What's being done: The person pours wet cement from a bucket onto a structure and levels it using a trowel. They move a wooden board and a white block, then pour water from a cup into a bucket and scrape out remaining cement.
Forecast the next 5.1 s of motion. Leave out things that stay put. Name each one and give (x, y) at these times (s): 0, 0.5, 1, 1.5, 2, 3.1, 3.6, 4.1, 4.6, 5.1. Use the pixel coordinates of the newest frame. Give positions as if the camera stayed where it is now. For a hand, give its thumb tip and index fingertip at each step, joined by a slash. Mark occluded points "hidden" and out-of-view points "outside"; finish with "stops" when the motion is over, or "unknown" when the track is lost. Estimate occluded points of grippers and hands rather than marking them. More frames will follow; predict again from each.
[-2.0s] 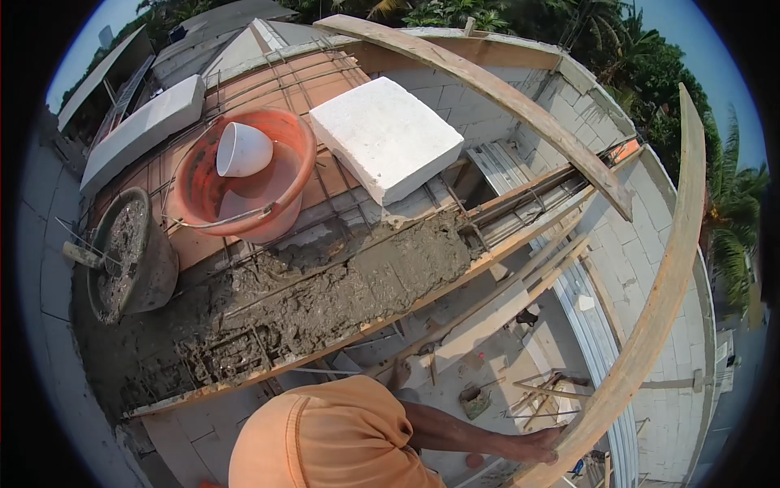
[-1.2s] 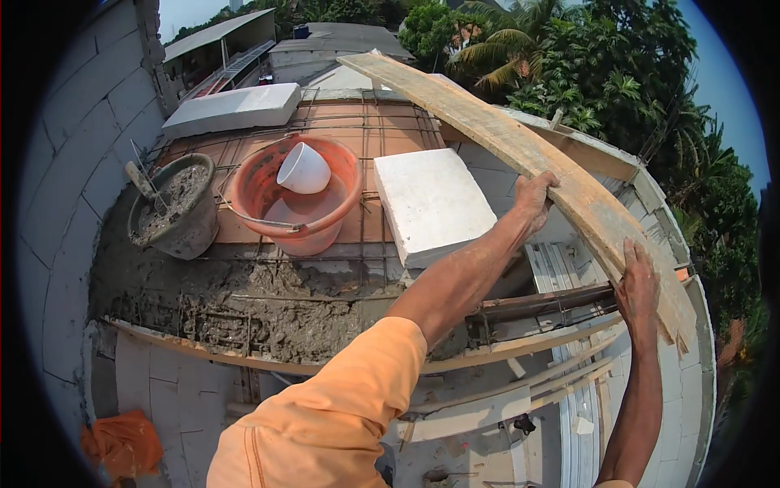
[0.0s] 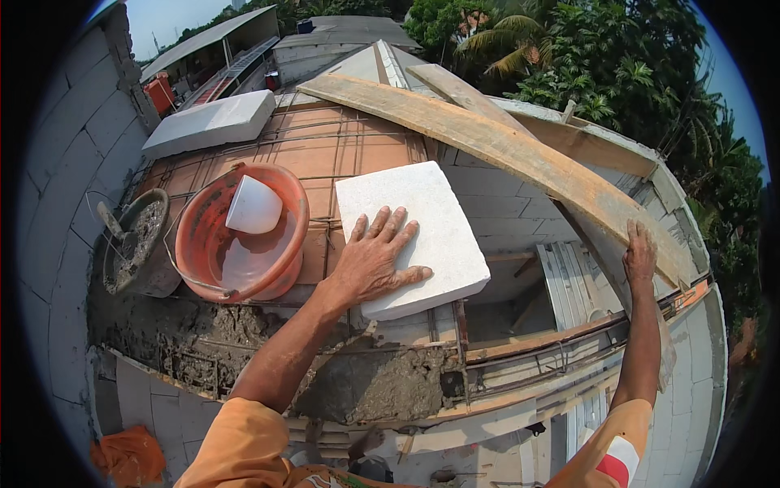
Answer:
long wooden plank: (518, 154) (506, 152) (510, 160) (608, 217) (430, 119) stops
square white block: (414, 238) (410, 234) (412, 241) (416, 247) (412, 237) (428, 228) (430, 229) (430, 229) (424, 221) (440, 227)
left hand: (429, 276)/(410, 222) (428, 278)/(409, 224) (426, 284)/(406, 229) (424, 278)/(406, 220) (435, 271)/(418, 220) (160, 366)/(139, 368) (157, 358)/(167, 371) (158, 357)/(173, 364) (154, 360)/(161, 371) (158, 359)/(164, 372)
right hand: (637, 250)/(633, 218) (620, 242)/(619, 212) (613, 248)/(621, 216) (594, 238)/(603, 206) (490, 255)/(500, 256) (477, 245)/(481, 247) (475, 246)/(480, 246) (476, 248)/(479, 249) (475, 240)/(482, 241) (481, 242)/(493, 242)

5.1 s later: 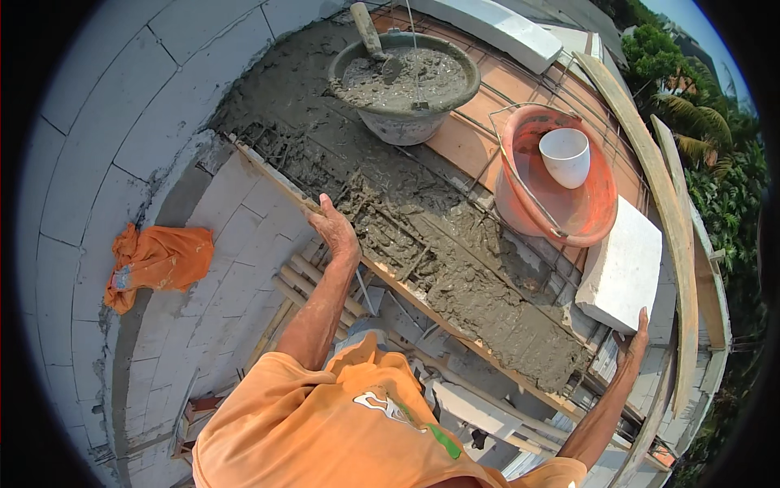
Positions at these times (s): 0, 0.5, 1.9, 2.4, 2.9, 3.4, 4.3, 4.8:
white plastic cup: (564, 157) (564, 157) (564, 157) (564, 157) (564, 157) (564, 157) (576, 164) (599, 71)
wooden-handled trowel: (372, 40) (372, 40) (372, 40) (389, 38) (371, 20) (361, 59) stops
left hand: (323, 192)/(306, 204) (332, 194)/(310, 207) (280, 133)/(254, 119) (290, 136)/(263, 117) (286, 141)/(269, 115) (281, 132)/(267, 109) stops
right hand: (647, 307)/(640, 307) (663, 315)/(670, 322) (364, 13)/outside (373, 20)/(388, 14) (358, 6)/outside (584, 108)/(617, 135) (607, 188)/(608, 197) (633, 78)/(641, 88)

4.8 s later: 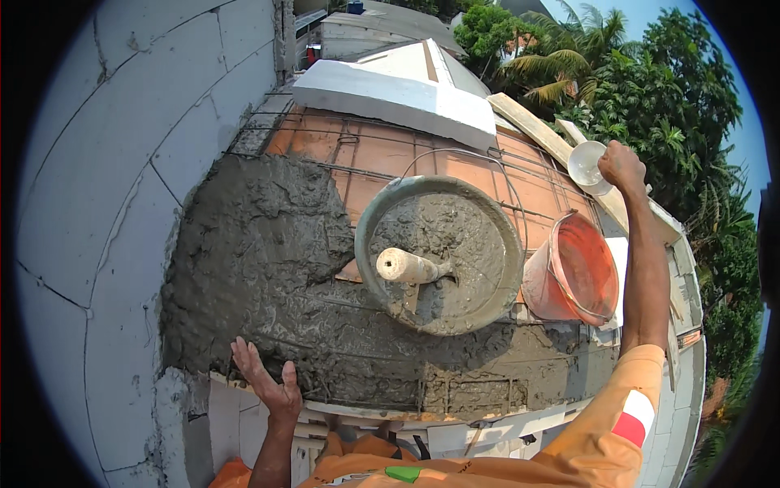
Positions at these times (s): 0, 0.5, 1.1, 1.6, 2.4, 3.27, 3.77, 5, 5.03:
white plastic cup: (590, 166) (593, 178) (596, 176) (586, 275) (571, 167) (580, 268) hidden (582, 272) (582, 272)
wooden-handled trowel: (417, 268) (417, 268) (417, 268) (417, 268) (417, 268) (417, 268) (417, 268) (530, 386) (530, 384)
left hand: (287, 361)/(251, 341) (290, 360)/(254, 339) (290, 361)/(252, 341) (282, 359)/(247, 338) (278, 360)/(245, 340) (282, 357)/(248, 336) (291, 356)/(254, 335) (437, 162)/(413, 86) (459, 159)/(446, 80)
right hand: (606, 154)/(609, 155) (610, 169)/(614, 168) (610, 159)/(610, 163) (606, 264)/(609, 265) (593, 156)/(595, 159) (603, 260)/(608, 258) (538, 212)/(552, 175) (570, 403)/(572, 392) (560, 411)/(561, 399)

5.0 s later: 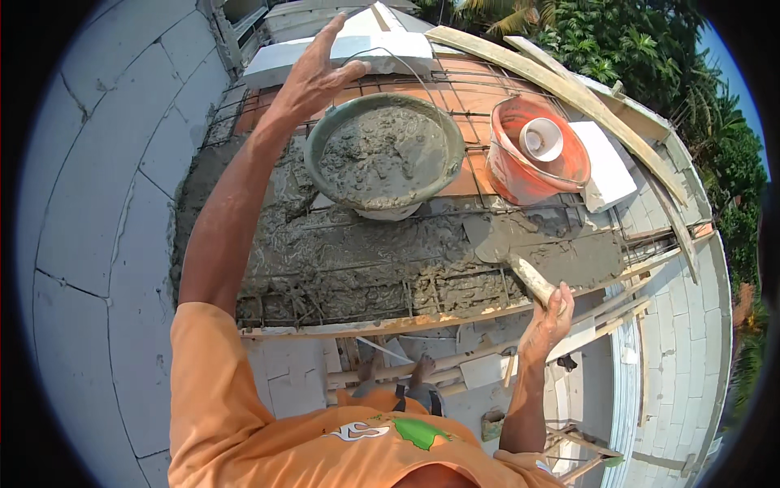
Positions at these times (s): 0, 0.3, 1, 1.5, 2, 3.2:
grey-green cement bucket: (385, 155) (390, 151) (354, 204) (311, 233) (332, 232) (382, 116)
left hand: (368, 65)/(341, 15) (412, 69)/(394, 63) (367, 52)/(335, 27) outside outside (307, 83)/(309, 82)
right hand: (561, 290)/(562, 281) (565, 311)/(586, 302) (349, 297)/(399, 268) (387, 305)/(364, 289) (389, 249)/(363, 228) (445, 117)/(445, 145)

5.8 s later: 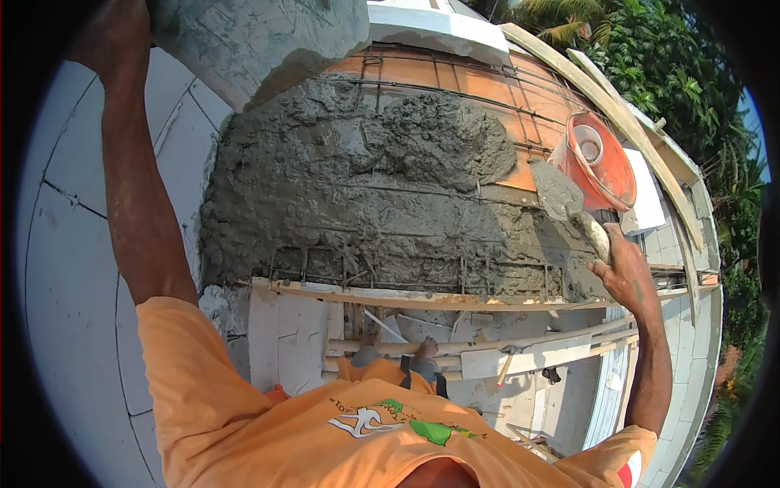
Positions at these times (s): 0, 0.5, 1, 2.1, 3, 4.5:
wooden-handled trowel: (580, 217) (471, 162) (416, 222) (432, 108) (515, 192) (541, 212)
grey-green cement bucket: hidden hidden (227, 99) (191, 185) (207, 207) (197, 214)
right hand: (593, 258)/(603, 233) (472, 181)/(486, 180) (445, 247)/(454, 215) (429, 127)/(434, 129) (529, 212)/(540, 205) (539, 242)/(557, 227)

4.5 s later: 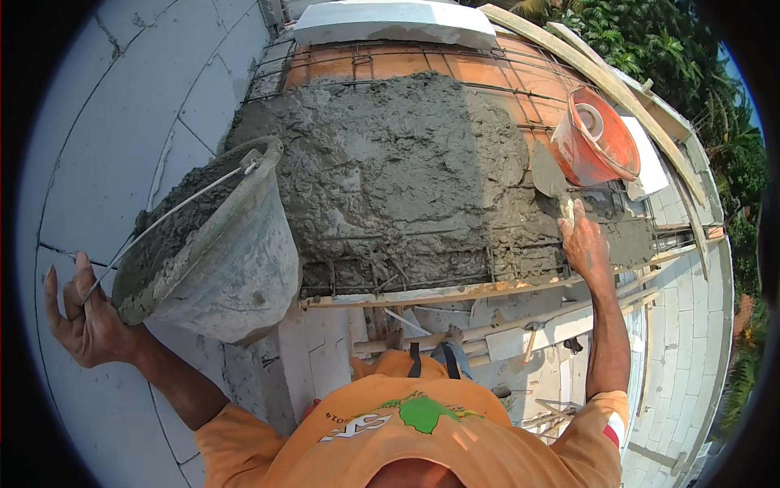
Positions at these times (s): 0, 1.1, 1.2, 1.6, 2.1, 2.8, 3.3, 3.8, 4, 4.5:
wooden-handled trowel: (557, 193) (414, 190) (435, 163) (330, 163) (360, 247) (344, 242) (361, 252) (389, 272) (394, 277) (404, 245)
grey-green cement bucket: (217, 248) (209, 241) (212, 242) (261, 266) (264, 264) (271, 272) (289, 260) (312, 249) stops
left hand: (82, 258)/(63, 258) (141, 254)/(82, 269) (143, 248)/(81, 254) (211, 247)/(141, 196) (234, 244)/(183, 168) (273, 258)/(217, 163) (306, 282)/(259, 141) (321, 271)/(286, 150) (325, 276)/(292, 156) (307, 274)/(263, 144)
right hand: (559, 223)/(573, 205) (426, 193)/(434, 168) (448, 180)/(452, 149) (418, 138)/(369, 113) (424, 220)/(384, 203) (413, 237)/(378, 216) (430, 247)/(397, 221) (449, 256)/(444, 248) (446, 268)/(439, 263) (482, 266)/(461, 241)

